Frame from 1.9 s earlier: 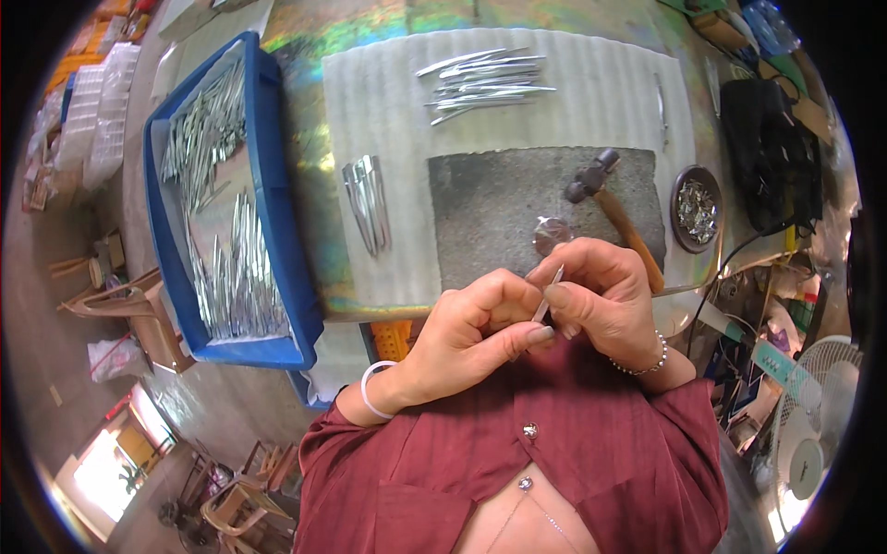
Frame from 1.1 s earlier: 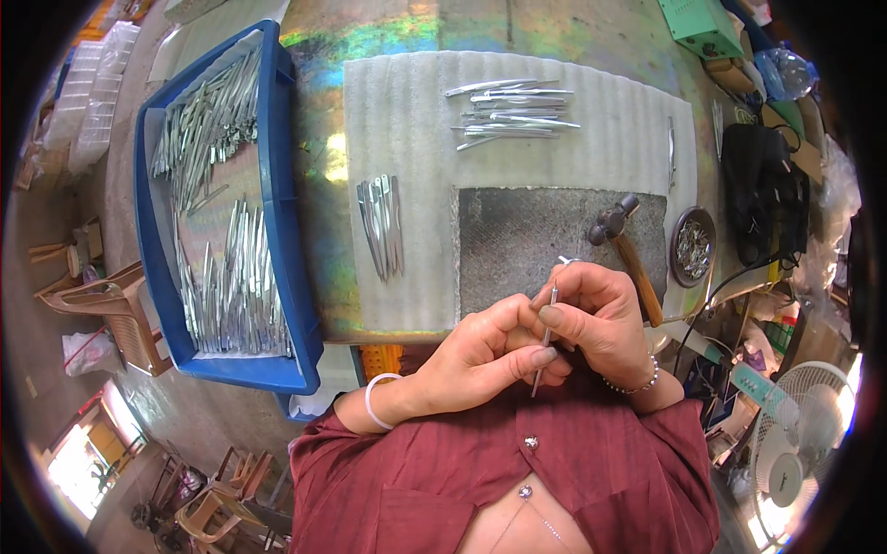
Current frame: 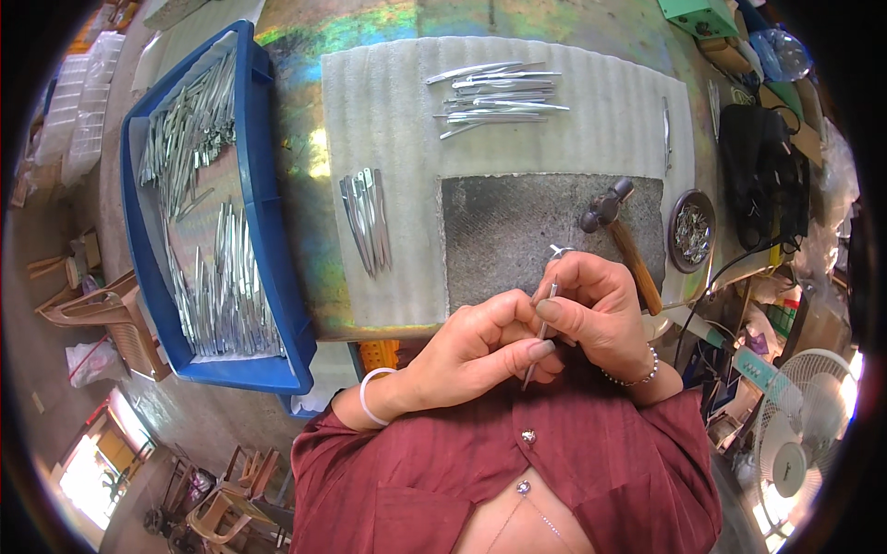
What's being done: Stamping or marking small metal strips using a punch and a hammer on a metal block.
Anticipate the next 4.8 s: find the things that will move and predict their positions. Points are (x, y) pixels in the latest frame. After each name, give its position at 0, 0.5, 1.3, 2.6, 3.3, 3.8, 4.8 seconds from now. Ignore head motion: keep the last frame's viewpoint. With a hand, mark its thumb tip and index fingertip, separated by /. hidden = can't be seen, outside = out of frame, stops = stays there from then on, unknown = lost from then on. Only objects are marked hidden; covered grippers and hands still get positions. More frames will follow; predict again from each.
ball-peen hammer with wooden handle: (618, 231) (618, 231) (618, 231) (614, 227) (620, 252) (624, 250) (705, 215)
tapered silver metal strip: (541, 335) (535, 337) (507, 335) hidden hidden hidden hidden
left hand: (540, 344)/(535, 340) (536, 343)/(544, 335) (501, 342)/(526, 301) outside unknown
right hand: (544, 309)/(544, 299) (534, 303)/(542, 299) (494, 295)/(483, 295) (624, 262)/(629, 217) (628, 276)/(633, 238) (628, 267)/(633, 241) (698, 217)/(704, 217)

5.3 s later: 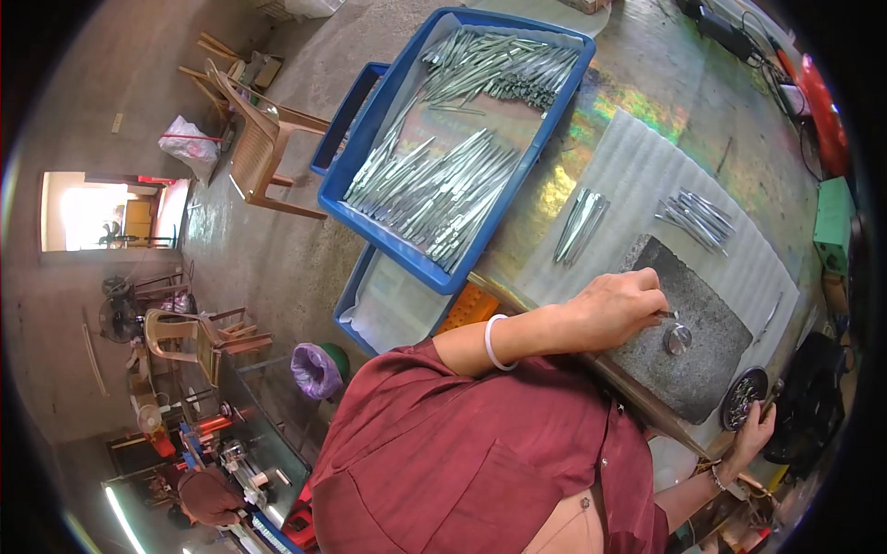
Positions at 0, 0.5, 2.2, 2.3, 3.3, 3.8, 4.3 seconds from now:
ball-peen hammer with wooden handle: (766, 404) (773, 424) (724, 351) (725, 346) (721, 373) stops
tapered silver metal strip: (667, 314) (668, 283) (661, 309) (659, 310) (659, 301) (657, 312) (658, 319)
left hand: (654, 320)/(658, 311) (669, 328)/(673, 317) (675, 313)/(678, 323) (674, 314)/(676, 324) (669, 333)/(673, 332) (665, 336)/(669, 336) (667, 338)/(670, 338)
right hand: (759, 402)/(758, 402) (761, 414)/(763, 411) (684, 347)/(697, 346) (685, 351)/(700, 344) (682, 375)/(692, 361) stops

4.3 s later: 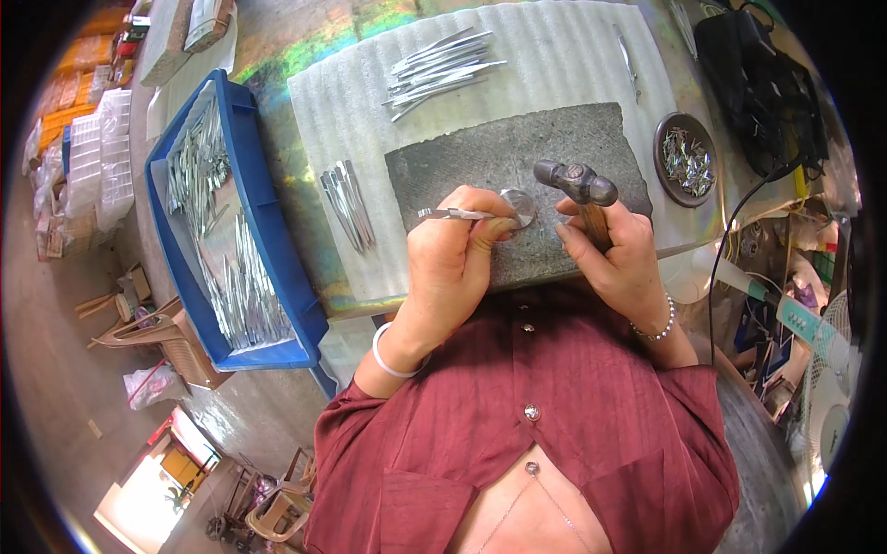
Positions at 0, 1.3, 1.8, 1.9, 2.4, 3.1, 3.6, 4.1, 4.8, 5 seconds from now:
ball-peen hammer with wooden handle: (588, 205) (526, 388) (519, 355) (629, 457) outside (561, 173) stops
tapered silver metal strip: (468, 215) (539, 235) (538, 232) (545, 234) (548, 235) (377, 185) (413, 154) (479, 190) (530, 242) (527, 240)
silver metal strip with thumbscrew and needle tip: (626, 62) (626, 62) (626, 62) (626, 62) (626, 62) (626, 62) (622, 50) (622, 177) (553, 226) (551, 224)
left hand: (503, 217)/(503, 216) (518, 234)/(519, 224) (517, 233)/(521, 223) (520, 235)/(523, 226) (507, 235)/(518, 226) (411, 197)/(440, 186) (440, 165)/(454, 142) (490, 204)/(502, 178) (528, 257)/(526, 238) (525, 256)/(524, 237)
right hand: (565, 232)/(568, 197) (643, 336)/(639, 272) (633, 325)/(617, 267) (685, 390)/(698, 350) (663, 437)/(671, 377) (612, 201)/(599, 154) (626, 47)/(624, 21) (628, 134)/(618, 145) (538, 245)/(545, 218) (533, 247)/(542, 220)

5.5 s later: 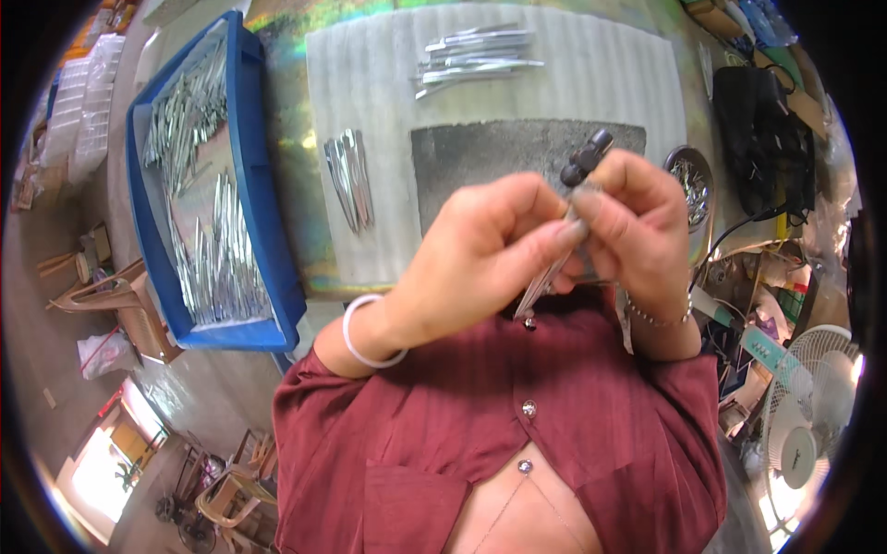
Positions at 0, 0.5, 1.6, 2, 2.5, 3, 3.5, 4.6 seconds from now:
ball-peen hammer with wooden handle: (590, 163) (590, 163) (590, 163) (590, 163) (590, 163) (590, 163) (590, 163) (630, 199)
tapered silver metal strip: (547, 270) (571, 257) (601, 300) (607, 304) (604, 295) (603, 258) (449, 219) (493, 200)
silver metal strip with thumbscrew and needle tip: (560, 263) (580, 256) (611, 296) (615, 302) (613, 291) (621, 261) (650, 88) (646, 83)
left hand: (573, 233)/(568, 236) (602, 234)/(584, 228) (627, 278)/(605, 283) (637, 287)/(612, 292) (630, 253)/(613, 277) (601, 274)/(592, 260) (478, 221)/(470, 211) (521, 215)/(529, 209)
right hand: (584, 194)/(593, 213) (602, 171)/(612, 199) (640, 222)/(636, 243) (647, 234)/(642, 253) (642, 224)/(641, 247) (655, 197)/(645, 218) (647, 54)/(654, 51) (632, 238)/(629, 199)

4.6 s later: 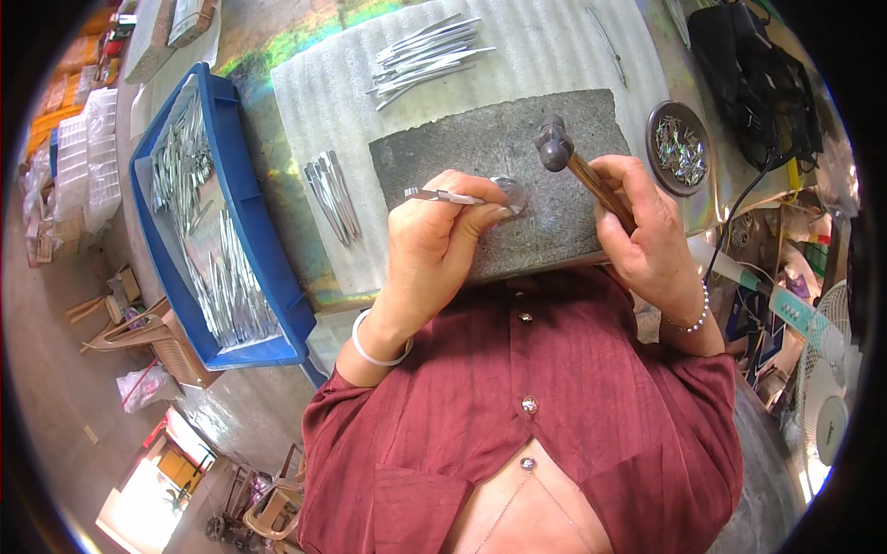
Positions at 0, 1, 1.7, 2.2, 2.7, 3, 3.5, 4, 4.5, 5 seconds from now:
ball-peen hammer with wooden handle: (582, 170) (592, 182) (607, 279) (741, 337) (612, 193) (578, 162) stops
tapered silver metal strip: (457, 198) (525, 242) (540, 230) (539, 226) (366, 184) (365, 168) (407, 214) (449, 204) (512, 222) (534, 240)
silver metal strip with thumbscrew and needle tip: (608, 44) (608, 44) (608, 44) (608, 44) (608, 44) (608, 44) (610, 77) (608, 138) (590, 258) (555, 232)
left hand: (488, 207)/(496, 200) (501, 225)/(514, 208) (513, 227)/(512, 215) (510, 223)/(512, 215) (429, 196)/(452, 203) (397, 175)/(437, 169) (403, 202)/(424, 182) (443, 204)/(465, 178) (501, 234)/(516, 209) (531, 259)/(534, 232)
right hand: (612, 211)/(600, 170) (582, 235)/(581, 189) (634, 311)/(625, 252) (719, 351)/(708, 322) (641, 233)/(627, 179) (614, 201)/(599, 152) (604, 33)/(610, 11) (624, 26)/(626, 12) (581, 261)/(581, 236) (546, 254)/(559, 224)

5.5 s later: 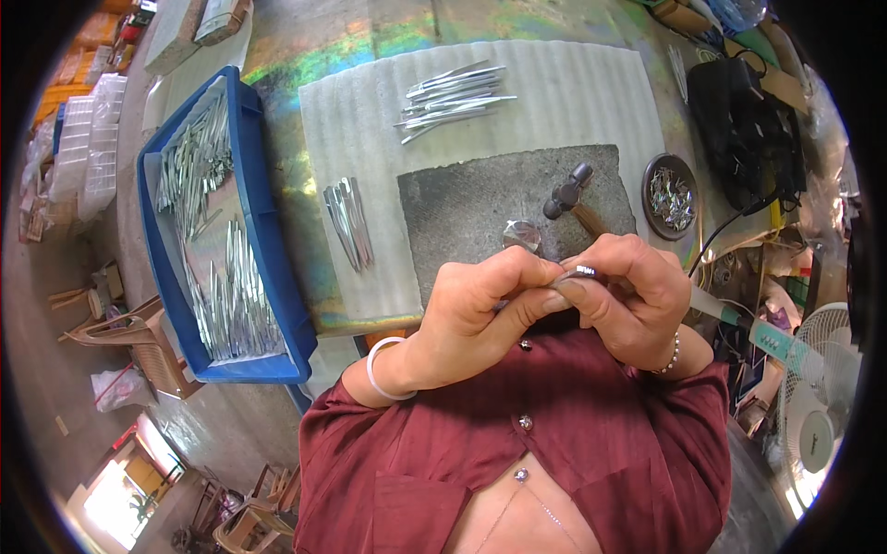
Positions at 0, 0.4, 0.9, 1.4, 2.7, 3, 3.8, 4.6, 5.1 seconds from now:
tapered silver metal strip: (557, 280) (554, 310) (557, 289) (560, 277) (545, 299) (527, 326) (531, 310) (522, 312) (518, 302)
silver metal strip with thumbscrew and needle tip: (582, 273) (564, 301) (570, 285) (573, 277) (622, 94) stops
left hand: (553, 299)/(553, 282) (572, 289)/(554, 290) (589, 253)/(567, 270) (598, 244)/(570, 263) (537, 321)/(530, 305) (528, 334)/(519, 324) (531, 311)/(528, 314) (537, 326)/(510, 316) (521, 309)/(518, 309)
right hand: (561, 288)/(576, 268) (574, 235)/(582, 249) (578, 206)/(592, 227) (587, 196)/(592, 216) (559, 281)/(551, 266) (532, 299)/(530, 291) (533, 281)/(528, 274) (531, 277)/(511, 272) (518, 277)/(516, 270)

